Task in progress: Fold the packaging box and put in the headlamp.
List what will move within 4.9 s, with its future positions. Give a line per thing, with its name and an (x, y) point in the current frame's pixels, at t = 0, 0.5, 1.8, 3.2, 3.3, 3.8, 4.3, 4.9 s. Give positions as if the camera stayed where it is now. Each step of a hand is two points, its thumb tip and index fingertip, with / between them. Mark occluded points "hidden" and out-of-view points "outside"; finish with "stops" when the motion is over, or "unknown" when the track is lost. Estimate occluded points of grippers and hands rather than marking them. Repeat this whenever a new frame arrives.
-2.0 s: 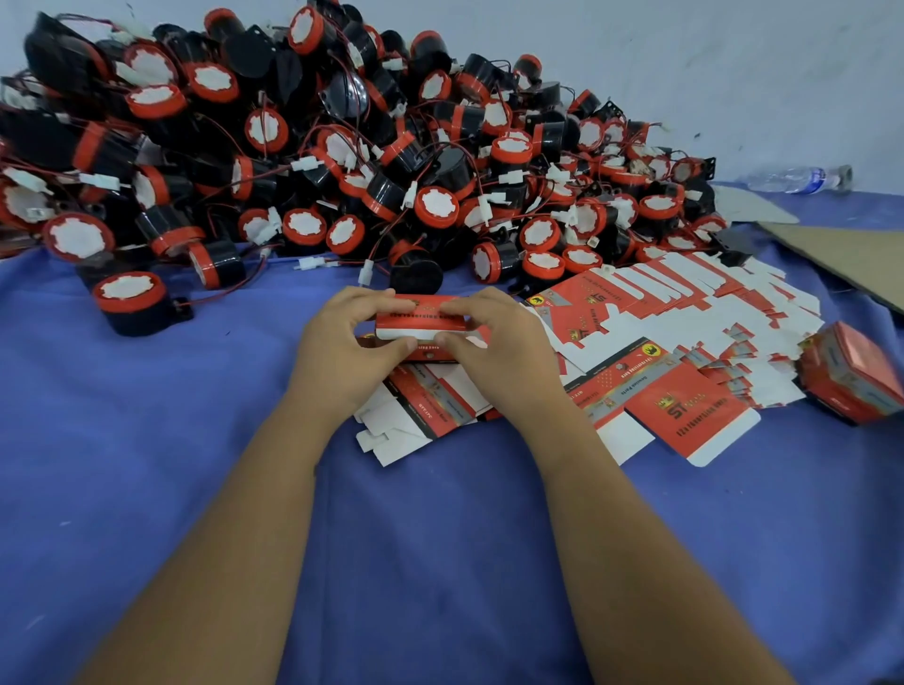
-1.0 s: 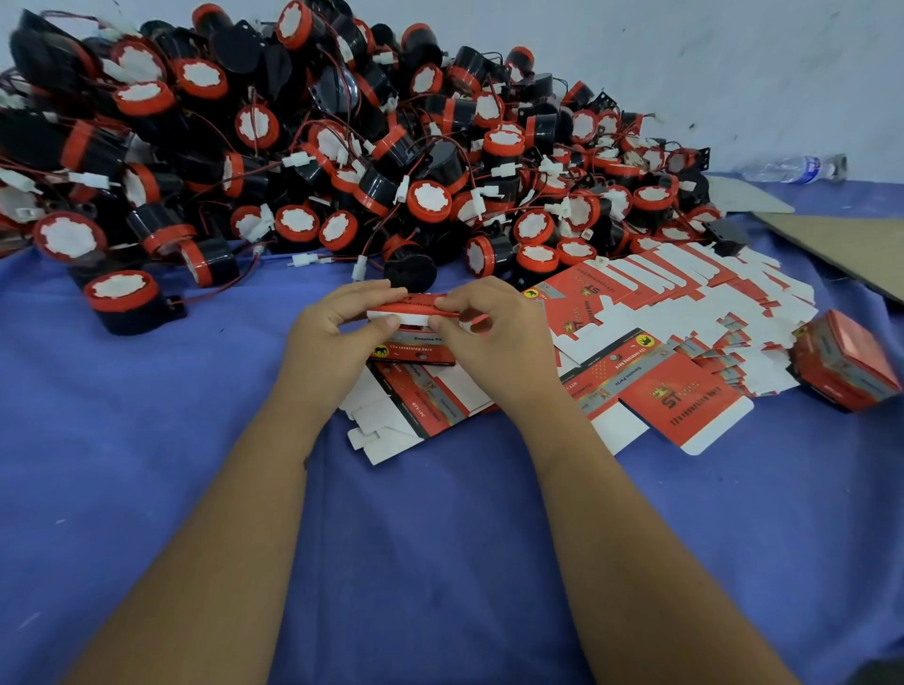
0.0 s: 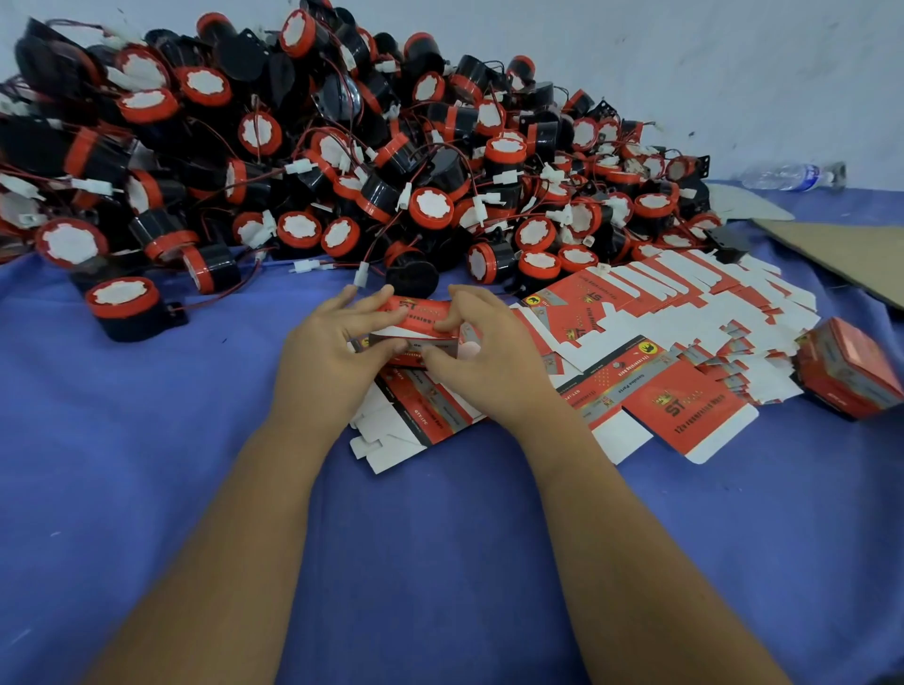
red and white packaging box: (415, 332) (419, 331) (822, 335) (828, 355) stops
red and white packaging box: (417, 410) (417, 410) (417, 410) (399, 338) (399, 332) (422, 268) (407, 277) (446, 282)
left hand: (399, 339)/(396, 294) (387, 327)/(393, 298) (718, 471)/(720, 354) (315, 303)/(328, 288) (320, 299)/(332, 284) (390, 270)/(374, 217) (425, 314)/(363, 215) (438, 293)/(425, 245)
right hand: (427, 348)/(443, 339) (428, 344)/(420, 313) (787, 293)/(824, 321) (410, 368)/(421, 347) (427, 342)/(432, 350) (475, 290)/(474, 298) (473, 294)/(464, 298) (496, 270)/(492, 261)

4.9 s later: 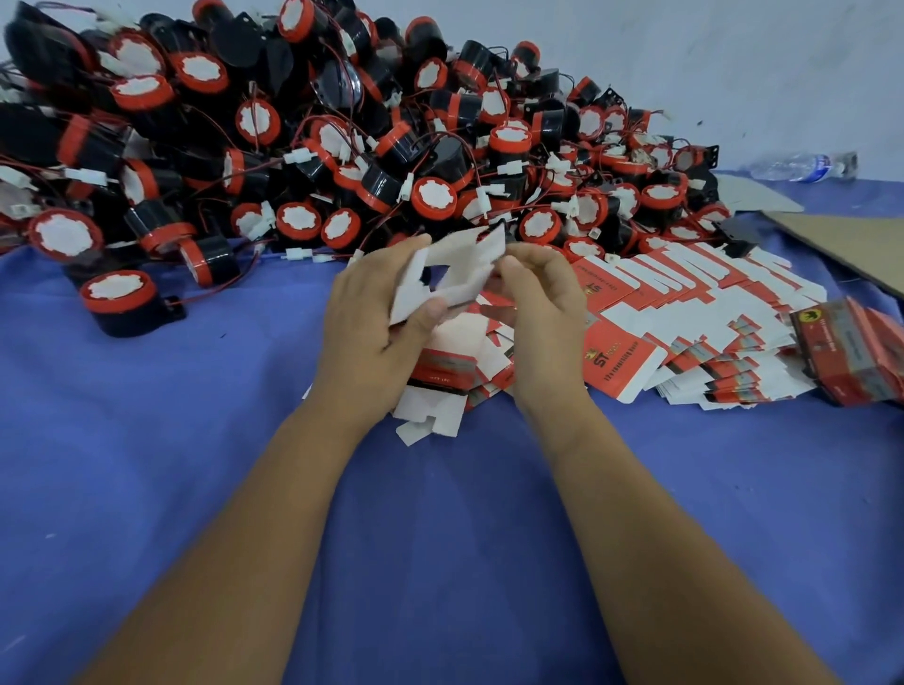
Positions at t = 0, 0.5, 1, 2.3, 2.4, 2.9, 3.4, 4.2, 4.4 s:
red and white packaging box: (449, 275) (437, 295) (439, 297) (433, 310) (436, 311) (446, 316) (387, 262) (375, 255) (367, 252)
black and red round headlamp: (494, 252) (494, 252) (494, 252) (494, 252) (494, 252) (494, 252) (494, 252) (487, 235) (524, 220)
left hand: (440, 287)/(427, 237) (433, 295)/(407, 255) (403, 260)/(426, 223) (415, 291)/(407, 255) (416, 293)/(411, 257) (422, 276)/(423, 232) (395, 271)/(372, 264) (395, 271)/(367, 266) (396, 271)/(362, 260)
right hand: (500, 263)/(496, 253) (448, 282)/(456, 270) (448, 294)/(451, 262) (452, 303)/(447, 273) (453, 306)/(448, 274) (474, 269)/(455, 267) (498, 260)/(502, 221) (470, 246)/(478, 221) (536, 195)/(529, 209)

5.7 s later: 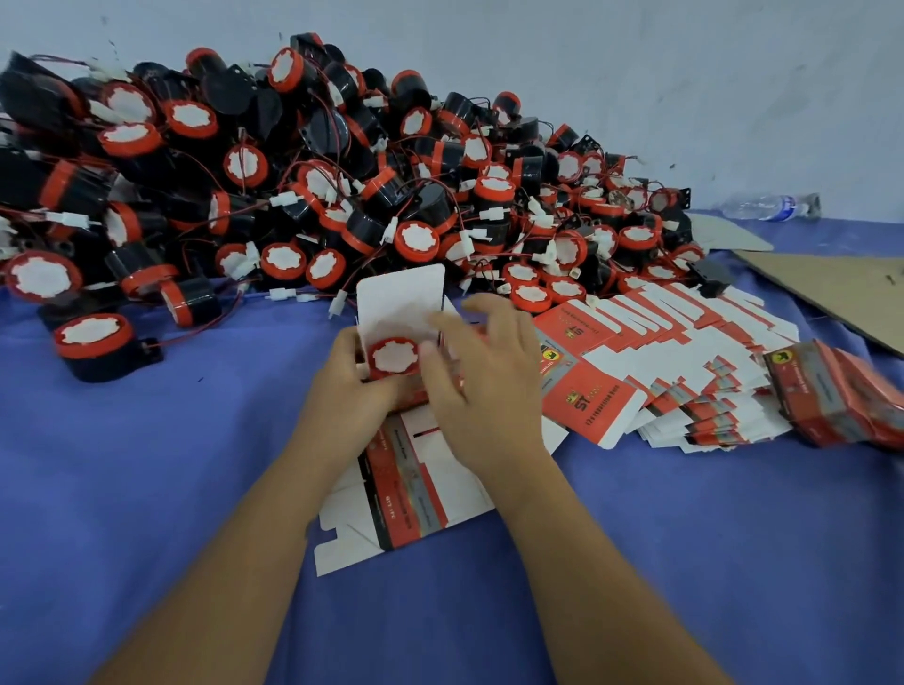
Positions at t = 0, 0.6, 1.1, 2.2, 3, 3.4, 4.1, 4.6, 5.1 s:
black and red round headlamp: (394, 357) (392, 366) (376, 365) (388, 362) hidden hidden hidden hidden hidden
left hand: (414, 368)/(394, 332) (404, 348)/(399, 311) (418, 359)/(412, 345) (410, 328)/(397, 319) (393, 351)/(397, 325) (385, 357)/(399, 335) (383, 363)/(390, 332) (372, 356)/(390, 329) (378, 358)/(389, 344)
right hand: (431, 340)/(429, 321) (501, 290)/(499, 272) (385, 346)/(385, 347) (438, 361)/(437, 374) (439, 356)/(441, 298) (445, 365)/(427, 358) (425, 357)/(425, 337) (427, 354)/(428, 349) (434, 359)/(434, 356)

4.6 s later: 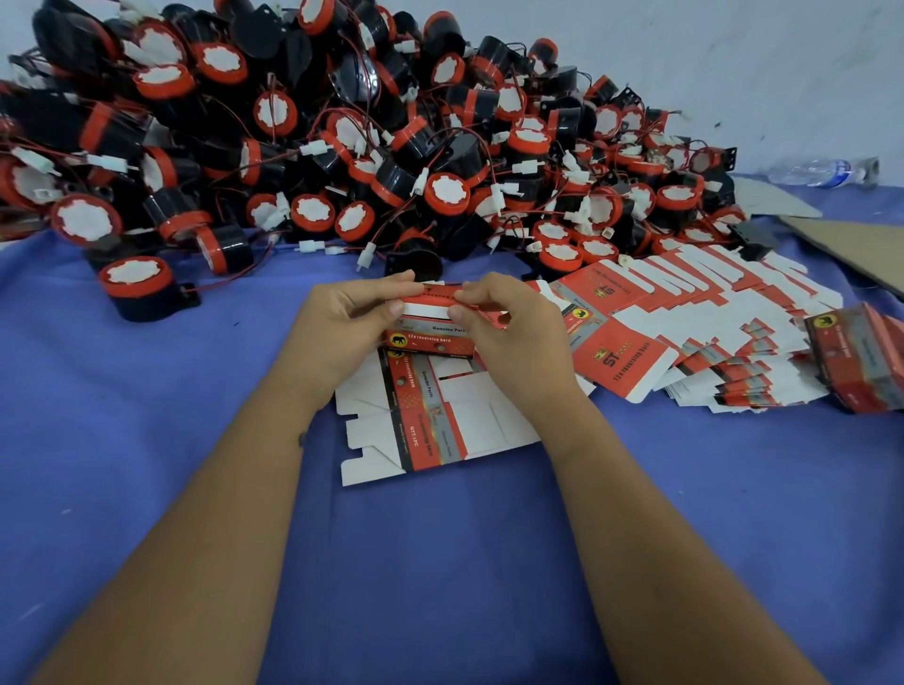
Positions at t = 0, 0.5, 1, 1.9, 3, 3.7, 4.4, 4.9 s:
red and white packaging box: (431, 322) (432, 321) (437, 321) (816, 306) (840, 340) stops
red and white packaging box: (600, 345) (600, 345) (600, 345) (600, 345) (568, 335) (513, 310) (479, 326) (481, 348)
stack of flat box blanks: (710, 321) (710, 321) (710, 321) (710, 321) (688, 292) (640, 298) (668, 301) (668, 301)
left hand: (402, 305)/(421, 278) (409, 306)/(420, 292) (415, 329)/(414, 324) (755, 440)/(777, 413) (592, 366)/(535, 271) (535, 354)/(482, 277) (393, 315)/(406, 320) (422, 298)/(424, 289)
right hand: (456, 304)/(458, 300) (463, 310)/(463, 308) (465, 325)/(467, 330) (855, 298)/(872, 314) (705, 291)/(749, 285) (579, 317)/(617, 285) (482, 320)/(502, 272) (471, 322)/(500, 326)

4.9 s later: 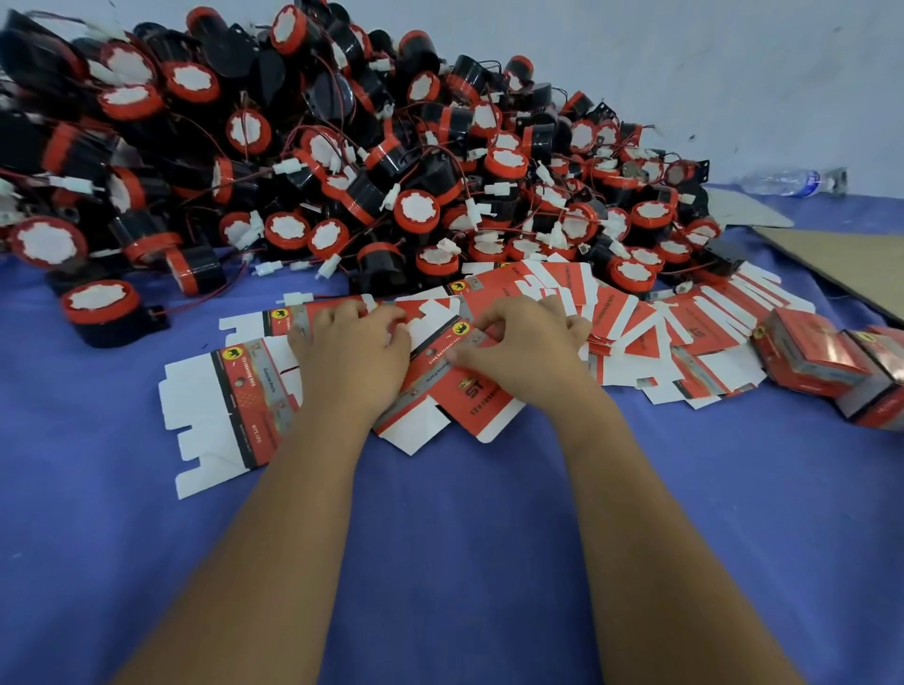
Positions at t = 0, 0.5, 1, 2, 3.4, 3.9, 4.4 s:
red and white packaging box: (452, 370) (487, 364) (517, 367) (409, 255) (443, 293) (430, 297) (433, 317)
left hand: (396, 317)/(400, 307) (378, 309)/(381, 307) (405, 287)/(434, 284) (373, 236)/(356, 238) (414, 279)/(438, 222) (407, 281)/(413, 236) (410, 293)/(421, 268)
right hand: (446, 341)/(475, 344) (513, 308)/(518, 318) (559, 308)/(553, 321) (478, 283)/(462, 258) (441, 293)/(438, 258) (456, 297)/(445, 257) (465, 291)/(428, 275)

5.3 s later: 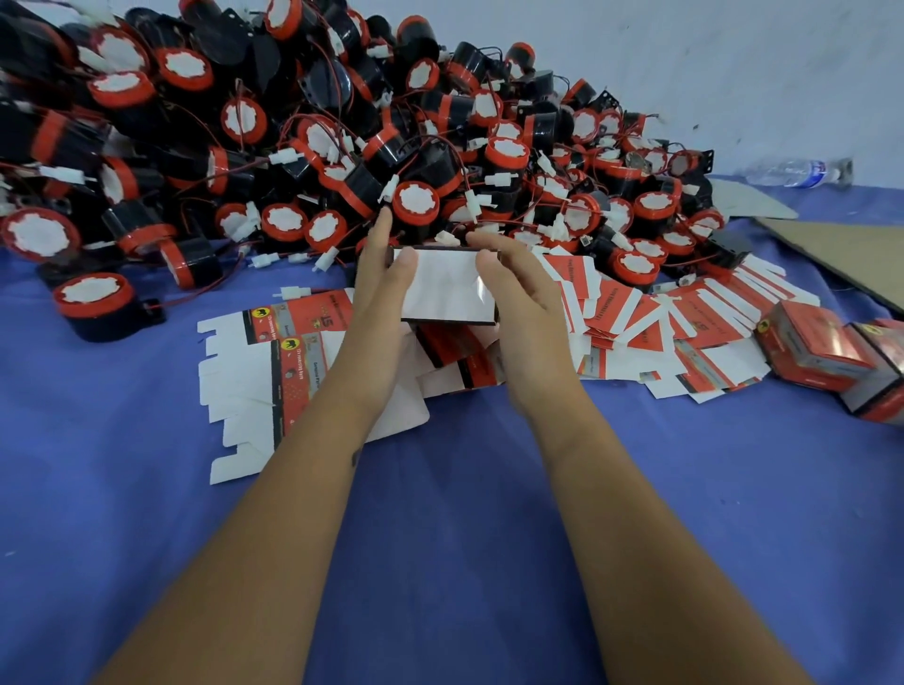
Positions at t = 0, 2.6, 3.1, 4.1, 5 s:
red and white packaging box: (446, 285) (414, 268) (422, 259) (417, 295) (414, 288)
black and red round headlamp: (415, 202) (471, 249) (425, 278) (402, 302) (402, 301)
left hand: (410, 247)/(392, 204) (434, 321)/(393, 261) (426, 321)/(404, 258) (417, 293)/(397, 243) (422, 290)/(399, 245)
right hand: (481, 261)/(465, 239) (470, 277)/(486, 206) (424, 310)/(433, 246) (468, 257)/(452, 212) (444, 282)/(435, 271)

